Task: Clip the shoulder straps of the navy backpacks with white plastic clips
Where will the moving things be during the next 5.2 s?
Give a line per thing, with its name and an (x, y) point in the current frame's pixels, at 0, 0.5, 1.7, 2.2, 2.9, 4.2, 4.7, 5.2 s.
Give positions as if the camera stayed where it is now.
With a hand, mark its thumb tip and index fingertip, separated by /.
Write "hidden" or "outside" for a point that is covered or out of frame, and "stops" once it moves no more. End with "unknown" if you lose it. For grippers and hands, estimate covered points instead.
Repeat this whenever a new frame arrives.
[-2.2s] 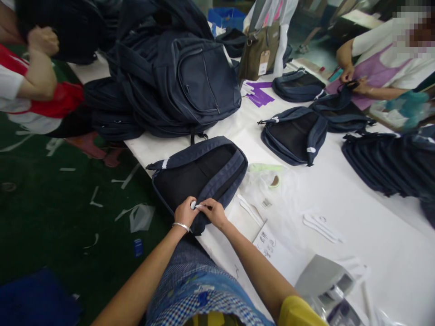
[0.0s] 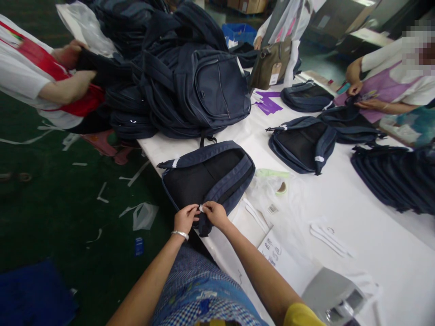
navy backpack: (208, 180) (208, 179) (208, 180) (208, 180) (208, 179) (211, 174) (258, 149) (346, 104)
white plastic clip: (201, 208) (200, 208) (202, 209) (201, 208) (205, 208) hidden hidden (379, 125)
left hand: (198, 207)/(199, 206) (200, 208)/(199, 205) (200, 206)/(200, 207) (200, 203)/(198, 204) (199, 202)/(200, 203) (184, 171)/(190, 168) unknown
right hand: (204, 207)/(201, 208) (203, 208)/(198, 207) (206, 208)/(200, 210) (205, 207)/(200, 212) (215, 206)/(213, 207) (217, 208)/(220, 199) unknown

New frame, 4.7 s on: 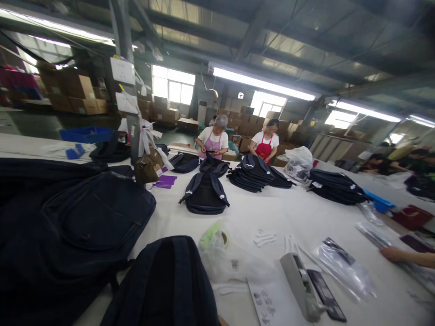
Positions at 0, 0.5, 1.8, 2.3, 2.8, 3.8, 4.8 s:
navy backpack: (190, 233) (208, 185) stops
navy backpack: (82, 222) (82, 222) (76, 243) (201, 292) (145, 325) (163, 317) (163, 321)

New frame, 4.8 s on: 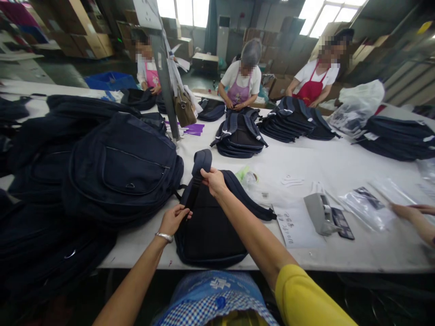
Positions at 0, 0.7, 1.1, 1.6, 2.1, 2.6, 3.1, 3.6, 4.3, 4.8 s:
left hand: (191, 209)/(189, 211) (191, 224)/(191, 216) (189, 229)/(194, 221) (192, 224)/(184, 226) (186, 220)/(189, 219) (189, 219)/(188, 220) (183, 216)/(183, 217) (185, 240)/(184, 240) (193, 235)/(194, 234) (194, 228)/(193, 226)
right hand: (200, 169)/(201, 169) (195, 174)/(196, 173) (204, 179)/(204, 179) (205, 181)/(205, 182) (191, 235)/(193, 229) (181, 242)/(186, 236) (183, 241)/(187, 237) (190, 239)/(189, 237) (197, 242)/(196, 237) (200, 239)/(198, 233)

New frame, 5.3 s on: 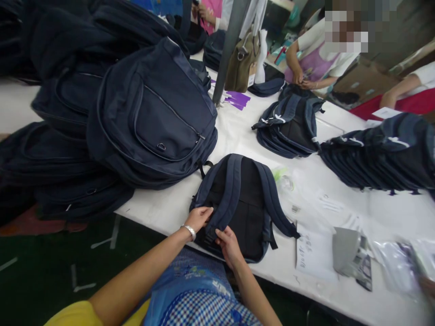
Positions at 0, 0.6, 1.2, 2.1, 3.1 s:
left hand: (213, 210)/(215, 216) (209, 214)/(210, 212) (210, 206)/(211, 201) (211, 211)/(212, 200) (219, 204)/(222, 193)
right hand: (217, 231)/(215, 228) (210, 232)/(210, 222) (203, 229)/(208, 219) (210, 225)/(207, 219) (204, 214)/(207, 210)

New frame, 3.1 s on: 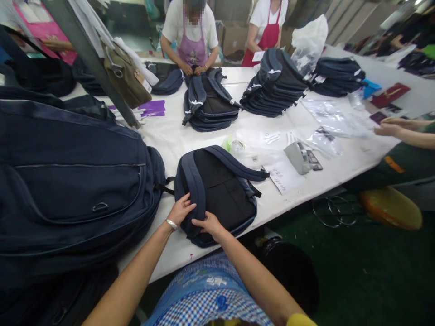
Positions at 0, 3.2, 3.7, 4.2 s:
white plastic clip: hidden (306, 185) (299, 191) (285, 192)
right hand: (193, 221)/(194, 216) (308, 178)/(297, 177) (300, 182)/(296, 181) (285, 187)/(278, 188)

